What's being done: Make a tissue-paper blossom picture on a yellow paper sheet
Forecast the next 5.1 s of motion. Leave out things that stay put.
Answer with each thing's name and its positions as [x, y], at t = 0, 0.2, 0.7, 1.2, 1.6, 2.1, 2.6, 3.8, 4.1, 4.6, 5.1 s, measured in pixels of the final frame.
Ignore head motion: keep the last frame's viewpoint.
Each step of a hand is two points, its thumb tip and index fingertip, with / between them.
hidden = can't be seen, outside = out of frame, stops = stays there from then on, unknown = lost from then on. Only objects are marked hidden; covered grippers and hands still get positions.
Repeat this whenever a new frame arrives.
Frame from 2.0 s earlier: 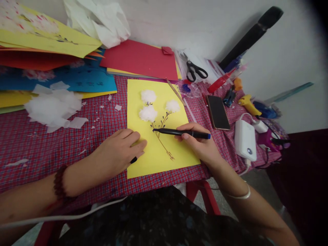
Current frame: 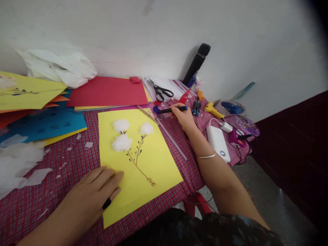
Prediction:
black marker pen: [172, 110] [176, 108] [159, 135] [149, 145] [158, 138] [180, 107] [176, 110] [161, 138] [183, 103] [174, 108] [169, 110]
left hand: [101, 191]/[123, 184] [104, 190]/[125, 180] [101, 193]/[125, 180] [101, 194]/[125, 180] [97, 196]/[125, 180] [104, 193]/[117, 183] [101, 193]/[118, 185] [101, 193]/[124, 181] [110, 189]/[125, 176] [109, 186]/[123, 177] [112, 187]/[123, 179]
right hand: [171, 107]/[170, 109] [177, 105]/[175, 107] [158, 127]/[158, 131] [146, 140]/[149, 143] [155, 127]/[157, 133] [181, 101]/[182, 105] [176, 104]/[177, 107] [158, 126]/[161, 133] [188, 101]/[185, 100] [175, 105]/[173, 106] [169, 106]/[168, 107]

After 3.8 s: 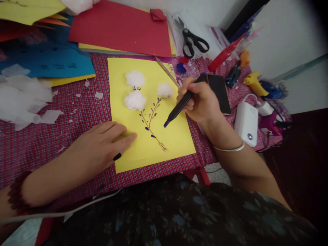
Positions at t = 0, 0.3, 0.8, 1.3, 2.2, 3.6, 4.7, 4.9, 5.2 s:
black marker pen: [185, 100] [231, 54] [210, 64] [202, 67] [184, 126] [215, 107] [195, 69] [197, 68] [201, 113]
left hand: [112, 145]/[135, 140] [121, 143]/[136, 136] [120, 141]/[134, 135] [123, 142]/[134, 138] [127, 142]/[133, 138] [126, 141]/[134, 137] [109, 143]/[135, 137] [111, 142]/[135, 136] [120, 141]/[134, 135]
right hand: [187, 81]/[186, 93] [245, 47]/[235, 48] [214, 57]/[208, 62] [204, 58]/[200, 63] [184, 124]/[181, 123] [221, 103]/[217, 104] [191, 67]/[191, 66] [191, 62]/[193, 65] [207, 108]/[195, 105]

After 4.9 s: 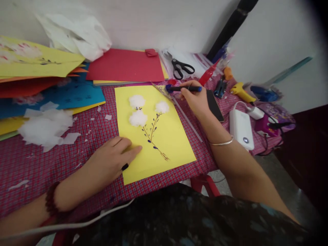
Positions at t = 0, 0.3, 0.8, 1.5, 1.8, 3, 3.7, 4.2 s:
black marker pen: [185, 88] [191, 123] [182, 146] [188, 142] [199, 134] [187, 86] [192, 149] [189, 150]
left hand: [119, 156]/[139, 150] [126, 155]/[139, 149] [127, 155]/[132, 155] [130, 155]/[132, 155] [129, 154]/[133, 155] [129, 154]/[137, 151] [121, 156]/[136, 153] [127, 154]/[137, 152]
right hand: [179, 85]/[182, 86] [194, 119]/[186, 118] [179, 148]/[176, 143] [190, 143]/[187, 138] [205, 132]/[197, 129] [185, 86]/[184, 86] [197, 151]/[193, 146] [192, 153]/[190, 147]

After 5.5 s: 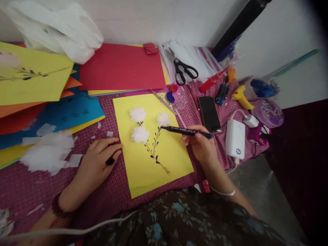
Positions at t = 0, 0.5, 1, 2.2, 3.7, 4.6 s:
black marker pen: [187, 132] [184, 142] [187, 140] [168, 118] [147, 152] [147, 138]
black pen cap: [110, 161] [110, 164] [110, 164] [112, 168] [125, 162] [127, 144]
left hand: [118, 152]/[123, 147] [117, 154]/[124, 147] [117, 154]/[124, 147] [112, 161]/[127, 147] [123, 150]/[136, 146] [139, 110]/[146, 120]
right hand: [194, 132]/[188, 128] [188, 144]/[185, 140] [193, 141]/[189, 138] [170, 114]/[170, 115] [172, 154]/[156, 147] [168, 136]/[157, 136]

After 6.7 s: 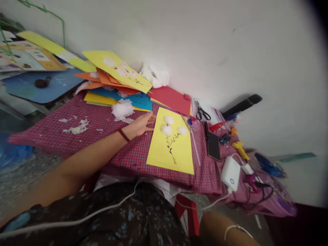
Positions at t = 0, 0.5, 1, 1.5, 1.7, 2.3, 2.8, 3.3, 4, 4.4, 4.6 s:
yellow sheet with three white tissue blossoms: [171, 139] [176, 137] [166, 139] [164, 143] stops
thin wooden stick: [185, 122] [185, 122] [185, 122] [185, 122] [185, 122] [180, 124] [208, 119] [214, 114] [203, 116] [199, 118] [201, 119]
left hand: [153, 111]/[155, 118] [167, 126]/[166, 126] [153, 124]/[150, 128] [157, 127]/[149, 132] [169, 142]/[159, 145] [170, 203]/[161, 197] [168, 195]/[175, 191] [169, 180]/[175, 170] [150, 162]/[150, 166] [146, 162]/[148, 167] [149, 162]/[149, 167]

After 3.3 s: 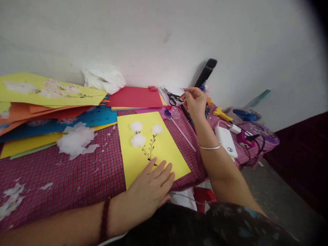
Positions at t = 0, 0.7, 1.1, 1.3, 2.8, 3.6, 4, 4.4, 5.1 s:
thin wooden stick: [182, 95] [174, 101] [172, 105] [172, 105] [168, 118] [166, 118] [165, 118] [179, 106] [172, 107]
left hand: [171, 194]/[172, 177] [140, 185]/[142, 191] [136, 188]/[141, 192] [139, 185]/[142, 192] [135, 188]/[141, 194] [136, 187]/[141, 194] stops
right hand: [183, 92]/[182, 91] [177, 100]/[174, 100] [177, 105]/[174, 104] [177, 104]/[175, 104] [172, 111]/[174, 116] [172, 113]/[173, 116] [171, 113]/[172, 116] [186, 106]/[184, 106] [177, 107]/[175, 108]

